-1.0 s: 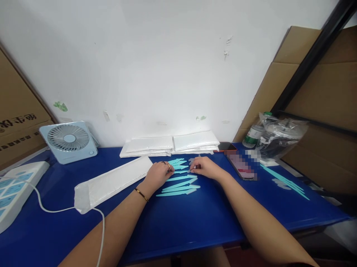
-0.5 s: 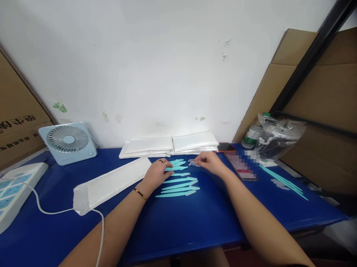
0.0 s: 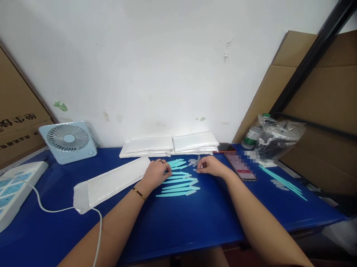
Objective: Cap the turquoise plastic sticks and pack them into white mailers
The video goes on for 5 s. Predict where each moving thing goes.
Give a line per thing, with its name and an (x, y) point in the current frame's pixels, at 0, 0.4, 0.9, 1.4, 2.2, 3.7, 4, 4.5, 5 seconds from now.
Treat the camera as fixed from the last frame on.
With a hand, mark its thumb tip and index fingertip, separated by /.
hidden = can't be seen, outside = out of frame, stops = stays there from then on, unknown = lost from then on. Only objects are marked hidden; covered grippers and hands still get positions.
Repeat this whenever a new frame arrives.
left hand: (171, 172)/(170, 173) (174, 174)/(172, 175) (174, 174)/(172, 175) (174, 172)/(176, 168) (179, 178)/(179, 174) (169, 169)/(170, 169) (168, 164)/(171, 165) (167, 162)/(170, 163) (171, 165)/(174, 166)
right hand: (198, 172)/(198, 170) (193, 174)/(192, 172) (191, 175)/(191, 173) (196, 163)/(191, 161) (192, 169)/(189, 170) (195, 167)/(195, 168) (192, 163)/(191, 164) (195, 155)/(195, 157) (191, 157)/(191, 161)

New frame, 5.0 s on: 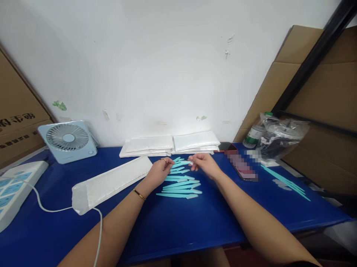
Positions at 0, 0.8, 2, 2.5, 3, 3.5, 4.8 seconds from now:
left hand: (172, 165)/(174, 166) (170, 166)/(170, 168) (166, 163)/(166, 165) (172, 164)/(171, 166) (172, 164)/(171, 166) (174, 167)/(173, 169) (169, 165)/(168, 167)
right hand: (191, 156)/(191, 160) (194, 159)/(192, 160) (202, 164)/(202, 163) (194, 156)/(192, 155) (195, 155)/(194, 154) (189, 162)/(188, 161) (191, 156)/(191, 159)

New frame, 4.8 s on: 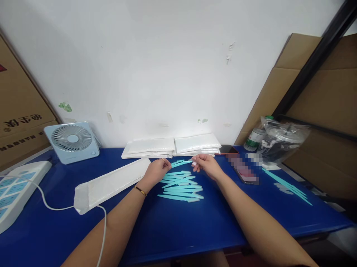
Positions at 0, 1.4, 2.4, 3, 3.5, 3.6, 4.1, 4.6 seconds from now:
bunch of turquoise plastic sticks: (181, 188) (181, 188) (181, 188) (184, 186) (189, 181) (190, 183) (180, 201) (182, 176)
turquoise plastic stick: (177, 162) (178, 167) (179, 162) (274, 176) (275, 187) stops
left hand: (170, 166)/(170, 168) (169, 168)/(168, 169) (171, 165)/(170, 167) (183, 202)/(182, 176) (179, 192)/(181, 187) (180, 191)/(182, 186) (191, 187)/(190, 180) (190, 180)/(179, 169)
right hand: (193, 158)/(193, 162) (194, 162)/(194, 164) (193, 159)/(194, 159) (279, 177)/(283, 178) (243, 181)/(238, 173) (219, 175)/(216, 167) (165, 171)/(168, 178) (173, 179)/(175, 169)

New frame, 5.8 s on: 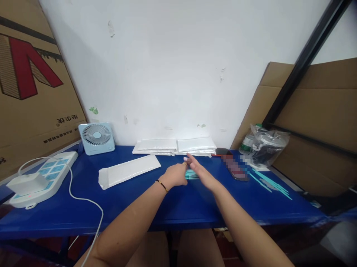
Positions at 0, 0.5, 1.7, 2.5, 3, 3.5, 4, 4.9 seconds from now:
white padded mailer: (129, 171) (129, 171) (170, 178) (167, 177) (165, 179) (170, 171) (165, 159) (166, 157)
bunch of turquoise plastic sticks: (190, 175) (180, 180) (213, 169) (205, 175) (200, 171) (195, 162) (177, 147) hidden
left hand: (184, 182)/(186, 171) (183, 180)/(181, 175) (175, 191)/(187, 177) (181, 181)/(184, 167) (180, 194)/(185, 165) (185, 179)/(187, 153) (179, 162)/(170, 139) (178, 156)/(178, 152)
right hand: (196, 165)/(192, 152) (191, 180)/(189, 176) (213, 175)/(215, 176) (217, 177)/(213, 174) (211, 170)/(208, 169) (201, 159)/(197, 159) (183, 149)/(169, 134) (178, 145)/(181, 141)

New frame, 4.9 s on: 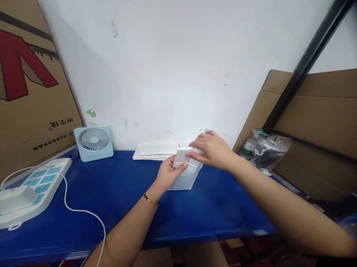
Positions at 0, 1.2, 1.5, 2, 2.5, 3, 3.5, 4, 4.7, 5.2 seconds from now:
white padded mailer: (186, 170) (159, 146) (167, 144) stops
white padded mailer: hidden (199, 147) (208, 144) (181, 159) (182, 153) (153, 154) (150, 141) (120, 177) stops
bunch of turquoise plastic sticks: hidden hidden hidden hidden (201, 167) (195, 177) (192, 178) (197, 177) stops
left hand: (187, 164)/(186, 159) (158, 153)/(161, 153) (191, 178)/(192, 173) (174, 148)/(166, 139) (169, 136)/(162, 130) (140, 137)/(136, 130) (168, 149)/(155, 127) (178, 181)/(176, 165) (171, 171)/(173, 168) (182, 171)/(182, 168)
right hand: (189, 153)/(191, 148) (215, 143)/(217, 144) (218, 138)/(220, 135) (200, 162)/(193, 161) (202, 159)/(202, 165) (206, 163)/(206, 167) (205, 167)/(206, 167) (211, 192)/(202, 166) (197, 169)/(197, 168) (195, 171)/(192, 170)

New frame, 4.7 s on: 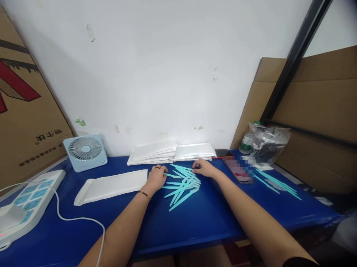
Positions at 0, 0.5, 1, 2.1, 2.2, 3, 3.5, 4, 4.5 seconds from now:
left hand: (166, 174)/(168, 171) (177, 174)/(177, 170) (175, 170)/(175, 168) (183, 185)/(178, 186) (182, 181)/(178, 181) (178, 179)/(176, 179) (174, 175)/(173, 173) (183, 178)/(179, 182) (179, 181)/(177, 178)
right hand: (192, 170)/(193, 169) (190, 173)/(188, 172) (196, 169)/(196, 167) (196, 177)/(197, 175) (195, 175)/(196, 174) (199, 183)/(199, 180) (198, 172)/(199, 170) (192, 178)/(193, 177) (197, 171)/(199, 171)

